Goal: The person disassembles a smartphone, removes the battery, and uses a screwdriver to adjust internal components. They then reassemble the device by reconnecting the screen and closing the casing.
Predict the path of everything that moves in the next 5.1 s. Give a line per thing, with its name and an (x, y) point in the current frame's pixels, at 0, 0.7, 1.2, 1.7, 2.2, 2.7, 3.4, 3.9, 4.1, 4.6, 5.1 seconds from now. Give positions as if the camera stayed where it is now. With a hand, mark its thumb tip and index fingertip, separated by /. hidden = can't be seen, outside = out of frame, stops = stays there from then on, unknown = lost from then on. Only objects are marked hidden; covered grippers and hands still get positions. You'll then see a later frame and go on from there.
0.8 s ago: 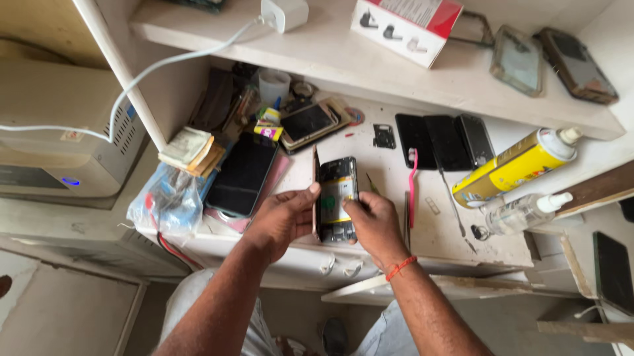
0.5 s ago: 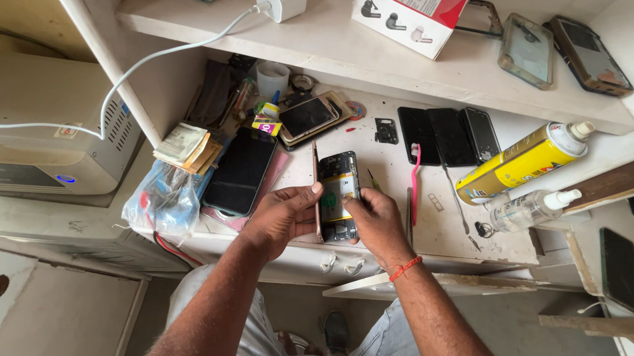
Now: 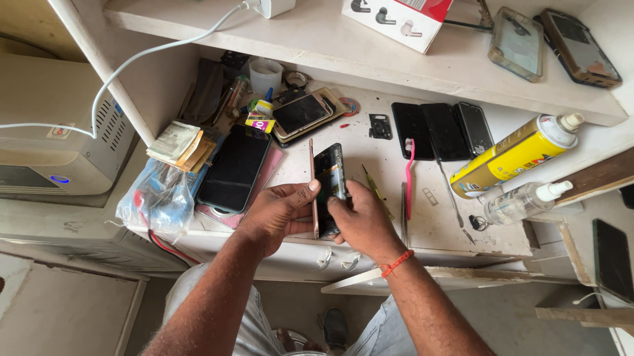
pink phone back cover: (313, 189) (325, 187) (327, 189) (317, 179) (324, 183) (335, 201) (342, 222) (329, 192) (331, 196) (326, 197) (324, 210)
left hand: (314, 184)/(321, 194) (322, 190)/(323, 193) (312, 185)/(319, 190) (298, 176)/(311, 181) (303, 178)/(311, 188) (317, 187)/(322, 198) (333, 199)/(330, 213) (312, 186)/(319, 189) (318, 194)/(320, 187) (323, 208)/(319, 196) (326, 225)/(321, 213)
right hand: (330, 200)/(328, 198) (326, 190)/(327, 196) (329, 201)/(322, 199) (338, 189)/(330, 204) (346, 208)/(343, 235) (354, 184)/(342, 199) (336, 169)/(342, 179) (357, 152)/(356, 154) (370, 163)/(361, 164) (364, 174)/(354, 170) (352, 204)/(350, 196)

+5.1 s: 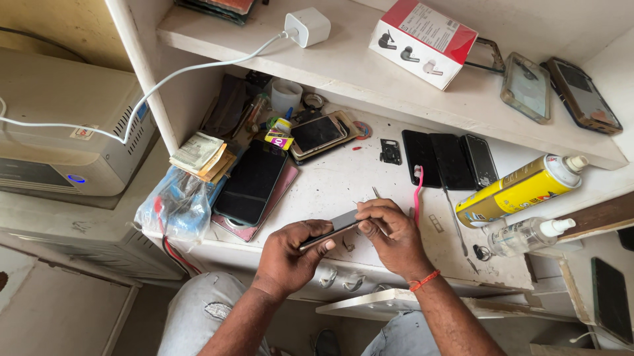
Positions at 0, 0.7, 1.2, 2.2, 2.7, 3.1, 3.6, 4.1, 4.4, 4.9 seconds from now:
pink phone back cover: (332, 228) (330, 226) (317, 208) (331, 212) (322, 211) (324, 203) (312, 205) (328, 186) (347, 190) (357, 185)
black smartphone body: hidden hidden hidden hidden hidden (325, 211) (312, 214) (338, 198) (346, 197) (360, 195)
left hand: (333, 244)/(328, 231) (322, 237)/(324, 226) (296, 193)/(299, 198) (300, 204)/(316, 210) (295, 205)/(311, 207) (289, 193)/(318, 211) (284, 191)/(313, 210) (325, 201)/(328, 195) (339, 199)/(331, 189) (356, 198)/(346, 183)
right hand: (360, 225)/(358, 217) (374, 216)/(369, 213) (366, 208)/(357, 212) (373, 211)/(375, 202) (356, 216)/(355, 205) (359, 207)/(356, 198) (331, 208)/(328, 204) (353, 187)/(353, 177) (361, 188)/(360, 180) (383, 187)/(378, 179)

